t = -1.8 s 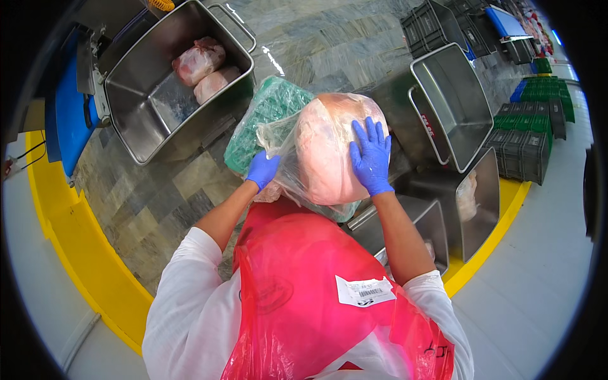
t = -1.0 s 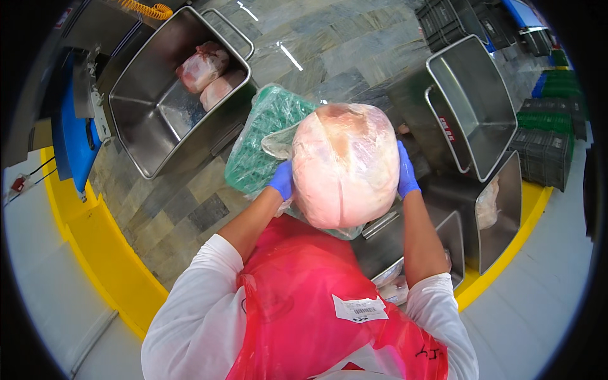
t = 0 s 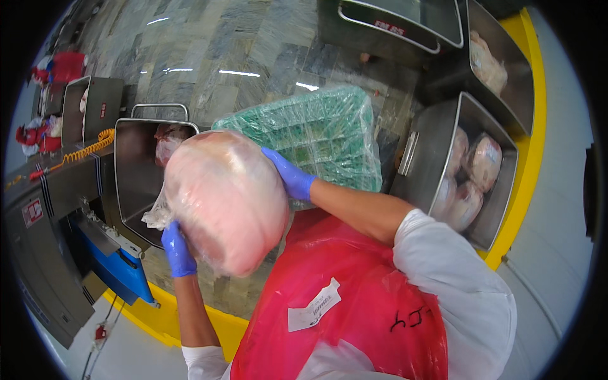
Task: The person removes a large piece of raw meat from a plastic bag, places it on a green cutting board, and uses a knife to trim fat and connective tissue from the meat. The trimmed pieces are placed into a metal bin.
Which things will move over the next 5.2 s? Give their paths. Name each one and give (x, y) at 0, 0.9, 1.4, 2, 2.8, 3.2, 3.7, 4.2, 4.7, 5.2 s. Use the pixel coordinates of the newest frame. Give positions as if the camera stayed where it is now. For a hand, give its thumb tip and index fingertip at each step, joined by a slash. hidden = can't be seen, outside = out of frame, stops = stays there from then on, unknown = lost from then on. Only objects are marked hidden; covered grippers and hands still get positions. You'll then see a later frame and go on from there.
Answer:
large raw pork leg: (226, 201) (299, 135) (305, 131) (337, 99) (333, 122) (329, 128) (339, 104) (331, 103) (337, 107) (326, 112)
stained clear plastic bag: (190, 209) (281, 117) (285, 116) (289, 119) (326, 111) (318, 106) (296, 76) (293, 89) (317, 80) (297, 113)
left hand: (176, 220)/(180, 212) (295, 127)/(281, 129) (302, 116)/(284, 120) (214, 168)/(208, 167) (300, 168)/(286, 122) (368, 129)/(345, 109) (226, 68)/(229, 58) (240, 108)/(241, 101) (313, 115)/(287, 88) (246, 143)/(245, 128)
right hand: (261, 151)/(246, 160) (335, 155)/(329, 134) (362, 183)/(352, 175) (357, 119)/(360, 78) (412, 26)/(405, 38) (299, 32)/(308, 52) (369, 103)/(375, 69) (349, 78)/(344, 76) (354, 82)/(350, 74) (366, 135)/(377, 93)

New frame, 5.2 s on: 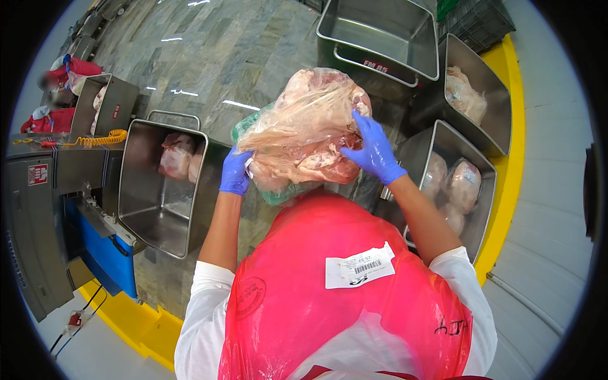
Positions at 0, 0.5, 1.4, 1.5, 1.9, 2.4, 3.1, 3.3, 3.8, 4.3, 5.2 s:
large raw pork leg: (316, 128) (321, 124) (311, 122) (327, 122) (322, 126) (324, 125) (329, 122) (330, 120) (330, 122) stops
stained clear plastic bag: (295, 128) (303, 108) (278, 119) (283, 125) (270, 146) (288, 105) (307, 81) (279, 104) (271, 122) (246, 156) (263, 160)
left hand: (252, 150)/(253, 138) (287, 135)/(266, 111) (258, 116)/(260, 108) (262, 112)/(269, 107) (245, 145)/(249, 140) (272, 127)/(263, 123) (261, 118)/(256, 115) (267, 120)/(257, 117) (262, 121)/(256, 118) (211, 167)/(207, 168) (261, 166)/(247, 149)
right hand: (346, 146)/(355, 114) (344, 102)/(343, 101) (243, 134)/(245, 131) (275, 134)/(275, 125) (338, 100)/(344, 78) (358, 67)/(358, 68) (373, 47)/(373, 48) (365, 63)/(361, 71) (375, 94)/(375, 98) (380, 82)/(375, 80) (376, 100)/(379, 102)

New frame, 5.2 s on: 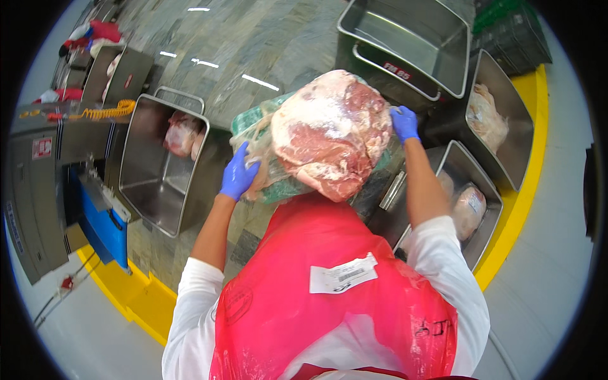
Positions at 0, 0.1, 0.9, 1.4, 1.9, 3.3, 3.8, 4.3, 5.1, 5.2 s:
large raw pork leg: (332, 135) (332, 134) (332, 134) (332, 135) (328, 135) (139, 157) (129, 203) hidden hidden hidden
stained clear plastic bag: (260, 157) (255, 152) (259, 173) (261, 173) (264, 167) (218, 163) (196, 172) (254, 72) (486, 119) (486, 119)
left hand: (257, 164)/(245, 143) (248, 164)/(237, 147) (240, 155)/(229, 146) (289, 182)/(280, 170) (264, 154)/(272, 152) (191, 169)/(199, 153) (210, 152)/(212, 139) (199, 90)/(248, 54) (270, 125)/(266, 117) (263, 130)/(258, 123)
right hand: (391, 110)/(394, 112) (389, 105)/(391, 107) (399, 123)/(394, 123) (394, 117)/(387, 114) (391, 107)/(376, 106) (170, 78)/(176, 84) (173, 152)/(180, 133) (249, 134)/(251, 101) (503, 218)/(499, 213) (488, 228)/(484, 225)

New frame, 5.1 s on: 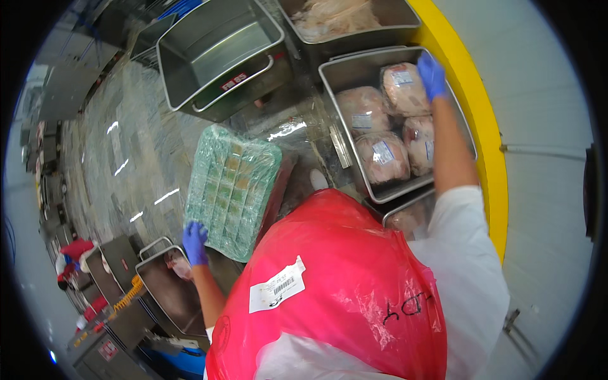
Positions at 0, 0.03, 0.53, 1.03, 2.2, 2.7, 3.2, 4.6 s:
raw pork leg: (383, 157) (383, 157) (383, 157) (383, 157) (383, 157) (383, 157) (383, 157) (363, 179)
clear plastic bag with label: (382, 154) (382, 154) (382, 154) (382, 154) (382, 154) (382, 154) (382, 154) (359, 180)
left hand: (194, 215)/(193, 211) (198, 220)/(195, 217) (218, 175)/(214, 168) (276, 149)/(274, 135) (383, 132)/(385, 128) (372, 142)/(374, 137) (366, 131)/(366, 124) (334, 153)/(335, 160)
right hand: (429, 63)/(424, 64) (430, 87)/(427, 88) (377, 255)/(379, 256) (392, 214)/(390, 213) (250, 255)/(251, 258) (272, 281)/(270, 282) (381, 291)/(378, 289) (399, 181)/(399, 182)

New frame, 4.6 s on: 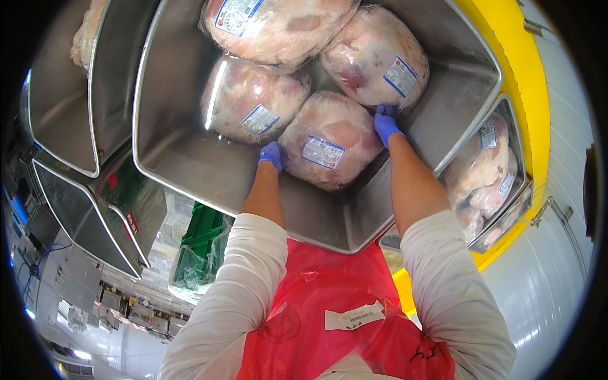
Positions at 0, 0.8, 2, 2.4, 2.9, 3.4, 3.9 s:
raw pork leg: (329, 141) (310, 148) (227, 345) (241, 324) (240, 328) (244, 342) (241, 340)
clear plastic bag with label: (325, 147) (310, 151) (222, 345) (240, 323) (239, 328) (252, 346) (255, 343)
left hand: (273, 145)/(280, 148) (242, 138)/(257, 143) (219, 344)/(217, 336) (232, 320)/(227, 313) (245, 325)/(247, 322) (261, 349)/(260, 346) (266, 341)/(269, 344)
right hand: (374, 112)/(375, 106) (368, 113)/(352, 116) (189, 329)/(180, 321) (220, 313)/(206, 309) (216, 315)/(207, 304) (252, 319)/(238, 307) (268, 334)/(256, 333)

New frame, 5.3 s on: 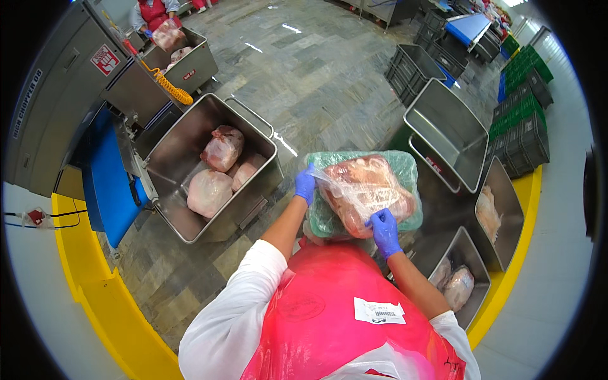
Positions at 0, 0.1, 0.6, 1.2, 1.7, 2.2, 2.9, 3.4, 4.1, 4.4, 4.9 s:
raw pork leg: (367, 194) (363, 192) (380, 195) (381, 159) (379, 158) (381, 164) (346, 195) (351, 192) (398, 183) (399, 182) (405, 182)
clear plastic bag with label: (351, 192) (349, 192) (373, 202) (373, 152) (372, 148) (378, 159) (349, 193) (342, 185) (345, 177) (340, 177) (352, 181)
left hand: (310, 165)/(317, 171) (307, 165)/(315, 173) (341, 184)/(341, 193) (345, 129)/(348, 133) (319, 143)/(312, 143) (344, 148)/(352, 146) (313, 169)/(320, 168) (319, 171)/(327, 178) (256, 143)/(265, 144) (231, 161)/(242, 166) (270, 148)/(269, 157)
right hand: (372, 215)/(373, 218) (371, 215)/(371, 217) (412, 205)/(411, 206) (394, 137)/(398, 134) (402, 139)/(407, 133) (424, 166)/(412, 161) (387, 175)/(369, 174) (376, 171)/(373, 168) (422, 185)/(431, 176) (421, 189)/(432, 177) (402, 188)/(402, 184)

